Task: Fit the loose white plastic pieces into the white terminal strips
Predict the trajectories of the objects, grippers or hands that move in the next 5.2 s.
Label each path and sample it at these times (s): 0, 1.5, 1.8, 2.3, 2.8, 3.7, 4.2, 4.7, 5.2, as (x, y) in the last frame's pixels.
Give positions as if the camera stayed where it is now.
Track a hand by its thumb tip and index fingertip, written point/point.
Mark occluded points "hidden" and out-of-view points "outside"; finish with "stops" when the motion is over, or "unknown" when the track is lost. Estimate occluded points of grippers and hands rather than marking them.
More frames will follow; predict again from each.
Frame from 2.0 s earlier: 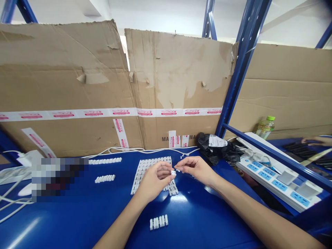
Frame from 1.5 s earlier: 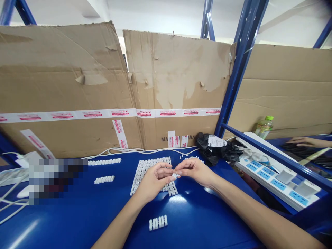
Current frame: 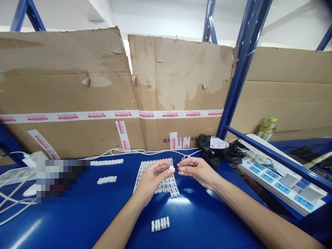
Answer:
small white terminal block: (172, 169) (175, 172) (175, 172) (174, 171) (174, 171) hidden hidden (174, 220) hidden
left hand: (173, 170)/(171, 165) (179, 176)/(176, 171) (178, 176)/(176, 170) (177, 173)/(175, 169) (178, 173)/(176, 168) (169, 167)/(167, 166) (184, 213)/(185, 215) (176, 227)/(181, 215) (178, 201)/(187, 193)

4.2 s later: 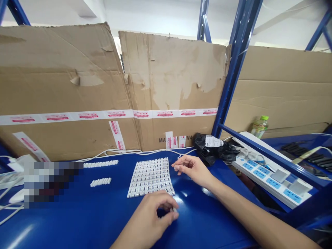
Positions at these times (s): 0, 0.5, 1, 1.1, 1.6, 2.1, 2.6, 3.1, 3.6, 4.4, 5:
small white terminal block: (173, 193) (173, 193) (175, 197) (175, 198) (176, 201) (181, 194) (173, 185) (165, 177) (158, 169) (168, 173) (167, 172)
left hand: (179, 213)/(180, 214) (171, 226)/(175, 215) (173, 201)/(181, 192) (175, 201)/(185, 195) (175, 207)/(183, 202) (179, 193)/(187, 194) (158, 161)/(159, 160) (156, 164)/(159, 164) (162, 170)/(161, 162) (169, 176)/(169, 167) (170, 175)/(168, 170)
right hand: (175, 167)/(175, 166) (175, 168)/(175, 167) (174, 167)/(174, 167) (175, 167)/(175, 167) (175, 166)/(174, 165) (183, 168)/(180, 167) (183, 170)/(175, 171) (178, 168)/(176, 166) (185, 168)/(179, 170) (173, 170)/(173, 167) (172, 173)/(171, 171)

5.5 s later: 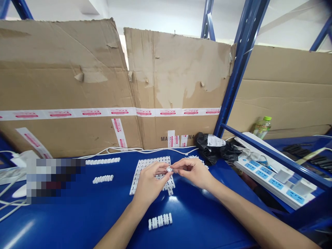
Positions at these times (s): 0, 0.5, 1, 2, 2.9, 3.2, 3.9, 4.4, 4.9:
small white terminal block: (169, 169) (171, 171) (169, 171) (176, 216) stops
small white terminal block: (171, 192) (171, 192) (171, 192) hidden (174, 196) (174, 185) (168, 172) stops
left hand: (170, 172)/(170, 168) (172, 175)/(172, 164) (171, 175)/(172, 165) (177, 238)/(182, 217) (177, 201)/(182, 196) (175, 189)/(179, 182) (170, 172)/(172, 168) (171, 173)/(173, 168) (170, 173)/(172, 163)
right hand: (176, 172)/(172, 168) (175, 171)/(171, 168) (174, 174)/(168, 166) (182, 161)/(179, 161) (187, 169)/(188, 173) (188, 165)/(186, 166) (187, 167)/(186, 172) (182, 167)/(178, 165) (176, 171)/(175, 168)

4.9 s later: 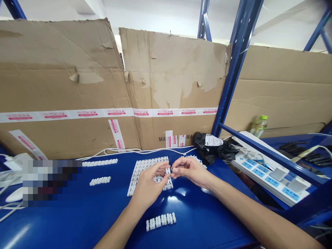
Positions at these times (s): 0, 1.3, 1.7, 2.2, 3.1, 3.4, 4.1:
small white terminal block: (168, 171) (168, 172) (168, 173) (167, 175) (167, 177) (179, 211) (180, 216)
left hand: (168, 174)/(170, 164) (172, 175)/(168, 167) (172, 177)/(171, 172) (172, 177)/(171, 173) (172, 181)/(174, 174) (183, 224)/(184, 214) (156, 228)/(159, 206)
right hand: (174, 171)/(173, 168) (171, 172)/(170, 171) (172, 172)/(169, 173) (173, 174)/(168, 177) (179, 172)/(168, 164) (181, 168)/(171, 164) (180, 242)/(170, 214)

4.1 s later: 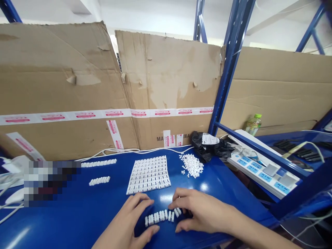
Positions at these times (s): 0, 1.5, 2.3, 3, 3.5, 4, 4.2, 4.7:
short row of white terminal blocks: (161, 216) (84, 212) (86, 202) (82, 202) stops
short row of white terminal blocks: (100, 181) (100, 181) (95, 184) (104, 196) (102, 197) (106, 196) stops
left hand: (155, 224)/(157, 203) (81, 217)/(89, 208) (97, 196)/(77, 180) (78, 204)/(63, 187) (88, 200)/(70, 185) (71, 206)/(60, 190) (68, 209)/(67, 189) (68, 208)/(67, 191)
right hand: (178, 235)/(168, 210) (91, 215)/(95, 205) (100, 185)/(89, 185) (105, 202)/(97, 192) (103, 202)/(96, 194) (120, 188)/(113, 190) (117, 198)/(112, 190) (114, 198)/(112, 187)

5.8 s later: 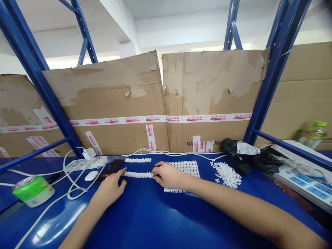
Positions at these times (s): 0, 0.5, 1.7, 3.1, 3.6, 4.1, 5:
short row of white terminal blocks: (134, 175) (134, 165) (139, 163) (136, 163) (141, 162) (136, 162) (136, 162)
short row of white terminal blocks: (148, 175) (146, 165) (146, 162) stops
left hand: (124, 179)/(127, 169) (126, 168)/(126, 154) (133, 165)/(144, 157) (128, 165)/(139, 158) (141, 165)/(149, 158) (145, 155)/(147, 148) (167, 179)/(166, 169)
right hand: (155, 176)/(154, 179) (151, 168)/(151, 168) (146, 166)/(146, 157) (146, 166)/(145, 159) (147, 166)/(145, 160) (148, 160)/(148, 155) (228, 165)/(215, 160)

